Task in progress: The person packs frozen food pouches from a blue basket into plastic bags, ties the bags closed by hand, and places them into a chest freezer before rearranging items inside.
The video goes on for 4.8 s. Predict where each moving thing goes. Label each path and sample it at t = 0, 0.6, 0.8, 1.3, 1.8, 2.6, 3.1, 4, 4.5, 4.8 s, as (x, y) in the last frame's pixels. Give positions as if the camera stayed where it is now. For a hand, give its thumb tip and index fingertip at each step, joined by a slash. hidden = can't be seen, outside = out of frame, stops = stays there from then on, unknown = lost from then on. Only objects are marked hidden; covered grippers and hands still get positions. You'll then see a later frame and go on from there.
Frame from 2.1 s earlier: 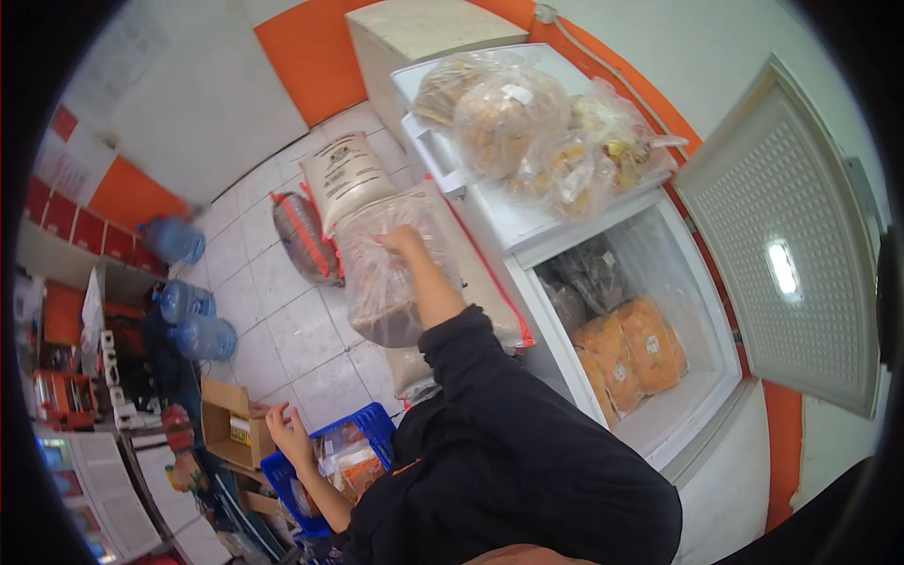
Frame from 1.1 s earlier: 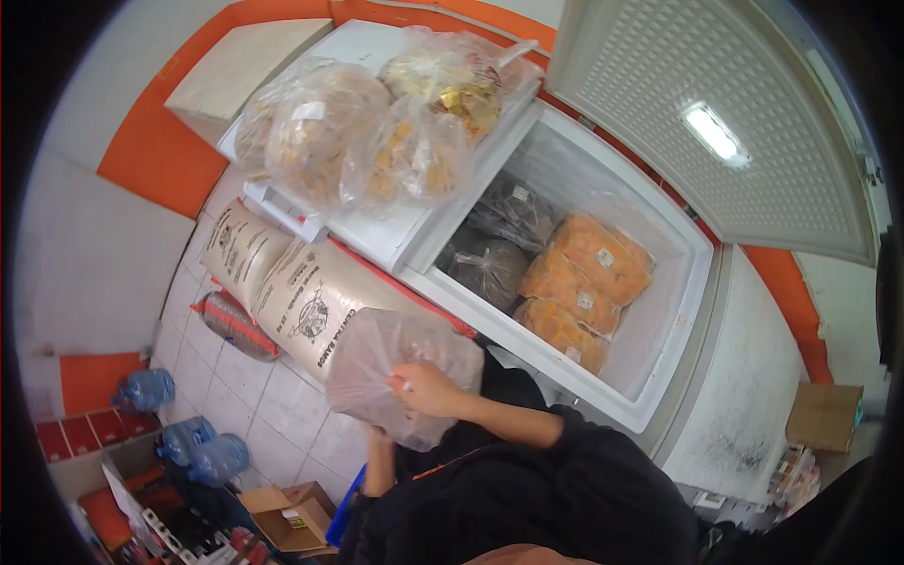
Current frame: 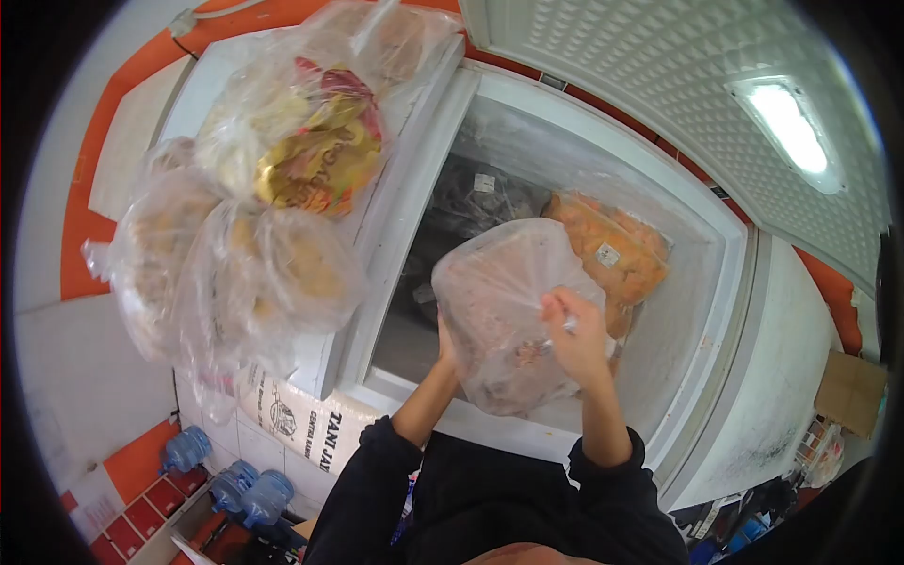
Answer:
clear bag of pinkish-brown frozen food: (514, 314) (427, 272) (413, 263) (412, 265) (414, 249) (408, 277) (404, 266) (407, 253) (410, 253) (403, 262)
knotted clear bag of dark brown food: (422, 287) (422, 287) (422, 287) (422, 287) (422, 287) (422, 287) (477, 254) (478, 276) (465, 280) (465, 280)
left hand: (438, 300)/(481, 290) (362, 288)/(371, 287) (357, 279)/(362, 282) (349, 271)/(347, 280) (420, 243)/(386, 245) (363, 283)/(352, 282) (369, 275)/(358, 272) (388, 254)/(382, 256) (392, 257)/(383, 252) (359, 259)/(351, 262)
right hand: (545, 302)/(546, 318) (387, 263)/(379, 258) (365, 265)/(361, 257) (379, 281)/(372, 272) (421, 251)/(415, 247) (492, 314)/(489, 303) (441, 273)/(442, 265) (474, 301)/(473, 295) (439, 280)/(447, 251) (406, 289)/(418, 256)

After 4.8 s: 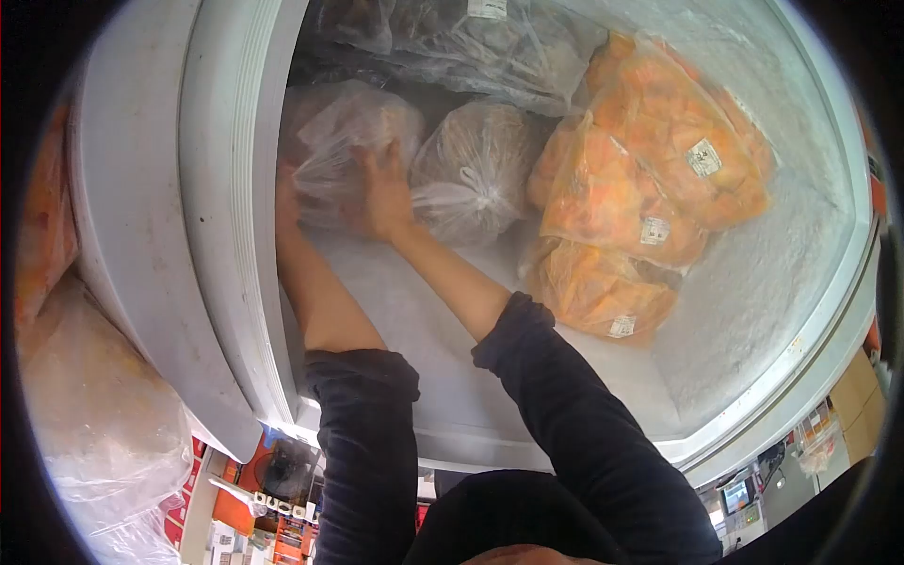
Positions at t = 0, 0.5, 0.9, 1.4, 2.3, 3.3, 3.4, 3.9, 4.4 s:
clear bag of pinkish-brown frozen food: (346, 153) (317, 124) (315, 121) (315, 119) hidden hidden hidden hidden hidden
left hand: (274, 165)/(270, 170) (272, 150)/(260, 172) (307, 152)/(297, 173) (307, 142)/(283, 164) unknown
right hand: (350, 206)/(363, 145) (328, 165)/(325, 107) (353, 161)/(376, 107) (373, 248)/(367, 216) (500, 481)/(528, 451) (496, 489)/(514, 474) (495, 485)/(512, 470) (489, 480)/(502, 464) (485, 480)/(498, 465)

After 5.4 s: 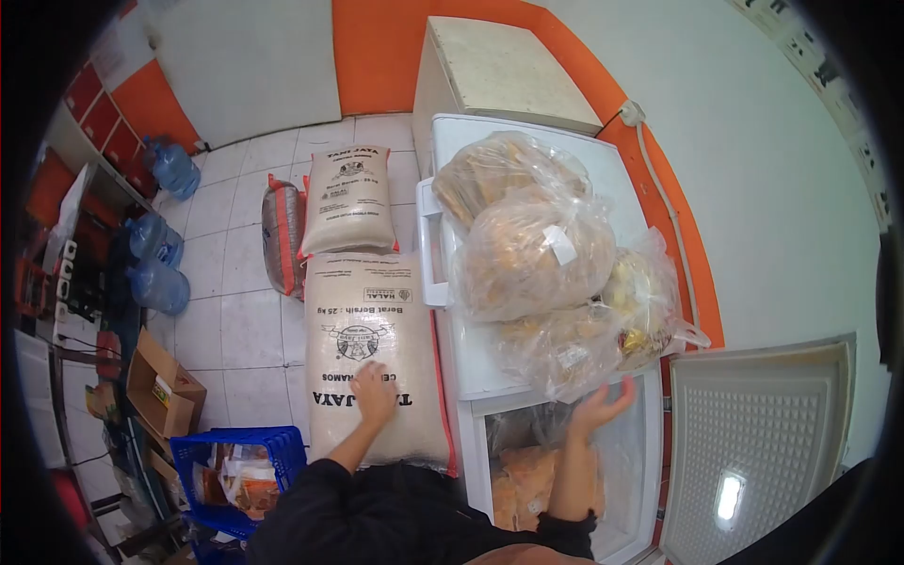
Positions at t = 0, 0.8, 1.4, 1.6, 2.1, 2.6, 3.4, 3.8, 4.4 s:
clear bag of beige frozen food: (497, 175) (475, 175) (370, 206) (343, 296) (359, 406) (384, 433) (387, 435) stops
left hand: (396, 387)/(387, 369) (367, 363)/(353, 343) (367, 361)/(351, 341) (307, 378)/(285, 374) (368, 460)/(365, 421) (388, 483)/(392, 446) (380, 434)/(384, 417) (372, 433)/(379, 417) (341, 389)/(337, 382)
right hand: (605, 383)/(623, 379) (523, 164)/(533, 160) (418, 218)/(403, 211) (353, 299)/(344, 291) (378, 452)/(381, 452) (413, 492)/(417, 455) (418, 463)/(436, 458) (407, 463)/(418, 465) (422, 498)/(433, 486)

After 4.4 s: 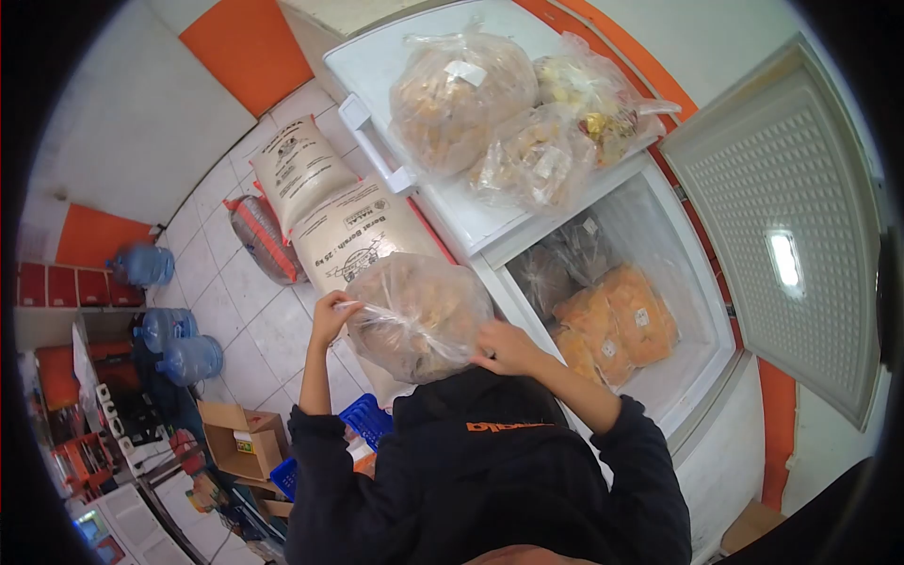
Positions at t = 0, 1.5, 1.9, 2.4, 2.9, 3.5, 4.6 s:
clear bag of beige frozen food: (417, 316) (640, 333) (615, 289) (531, 237) hidden hidden hidden
clear bag with flat pink food pack: hidden hidden hidden hidden hidden (630, 98) (662, 190)
left hand: (357, 305)/(351, 301) (559, 318)/(561, 303) (560, 317)/(557, 308) (556, 316)/(549, 307) (553, 312)/(551, 304) stops
right hand: (472, 362)/(477, 345) (638, 333)/(640, 339) (613, 287)/(616, 293) (504, 218)/(502, 206) (557, 256)/(565, 244) (625, 115)/(631, 108) (690, 213)/(687, 204)

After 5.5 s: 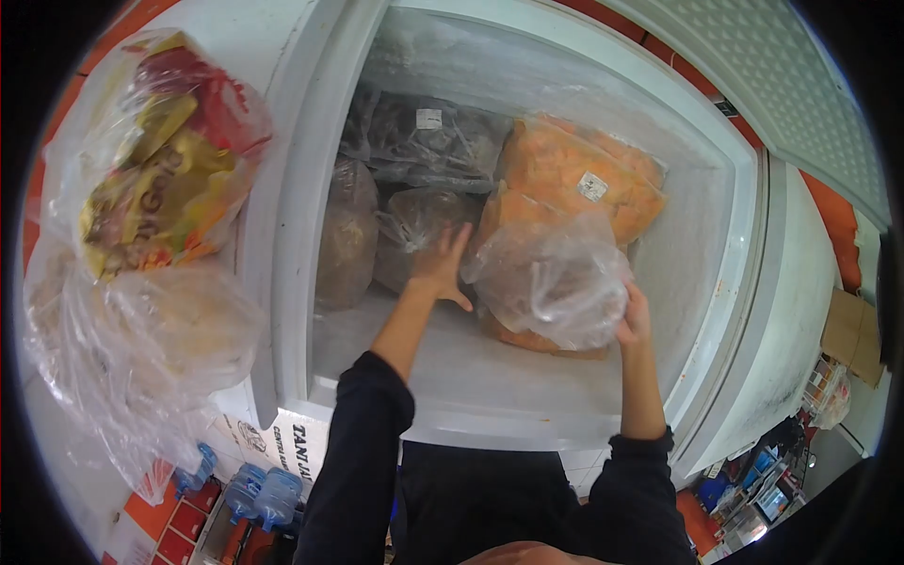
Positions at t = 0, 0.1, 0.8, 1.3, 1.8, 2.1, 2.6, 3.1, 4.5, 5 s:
clear bag with flat pink food pack: (552, 280) (568, 287) (594, 319) (403, 195) (366, 161) (371, 161) (367, 162) (357, 152) hidden hidden
left hand: (468, 304)/(466, 236) (495, 309)/(512, 252) (621, 372)/(614, 365) (431, 254)/(424, 249) (409, 357)/(388, 314) (383, 386)/(370, 368) (374, 385)/(373, 381) (375, 385)/(374, 381) (385, 396)/(380, 388) (396, 401)/(387, 393)
right hand: (619, 277)/(597, 269) (634, 294)/(614, 284) (588, 325)/(594, 314) (371, 210)/(373, 186) (308, 220)/(295, 198) (341, 209)/(331, 195) (288, 200)/(287, 191) (334, 176)/(336, 167) (435, 304)/(435, 285) outside

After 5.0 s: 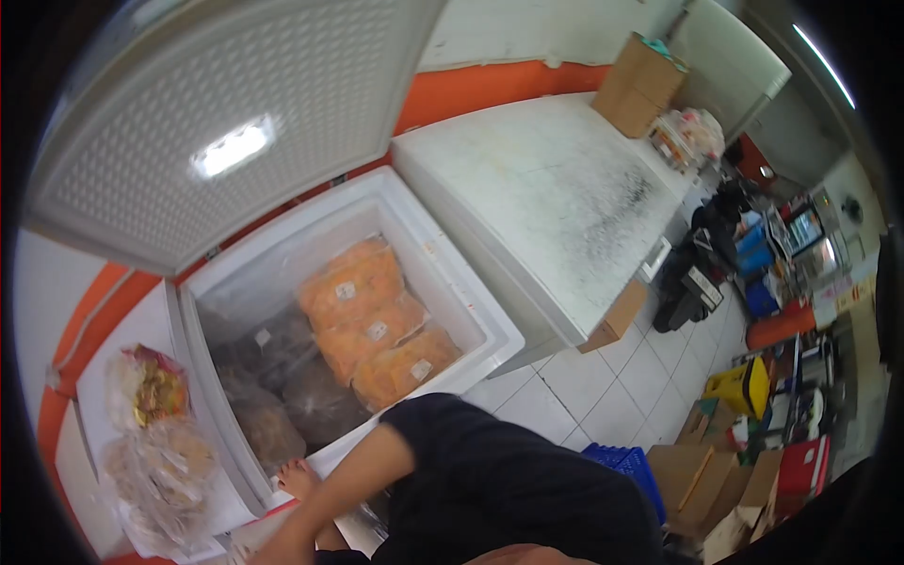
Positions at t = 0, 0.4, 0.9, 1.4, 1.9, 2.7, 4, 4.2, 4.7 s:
left hand: (305, 460)/(302, 460) (308, 461)/(303, 460) (315, 475)/(296, 468) (306, 444)/(291, 440) (280, 432)/(276, 438) outside (582, 535)/(582, 531) (581, 526)/(580, 522) (599, 503)/(599, 498)
right hand: outside outside outside (325, 543)/(319, 539) (316, 530)/(307, 518) outside (470, 545)/(463, 539) (448, 522)/(445, 516) (493, 544)/(489, 541)

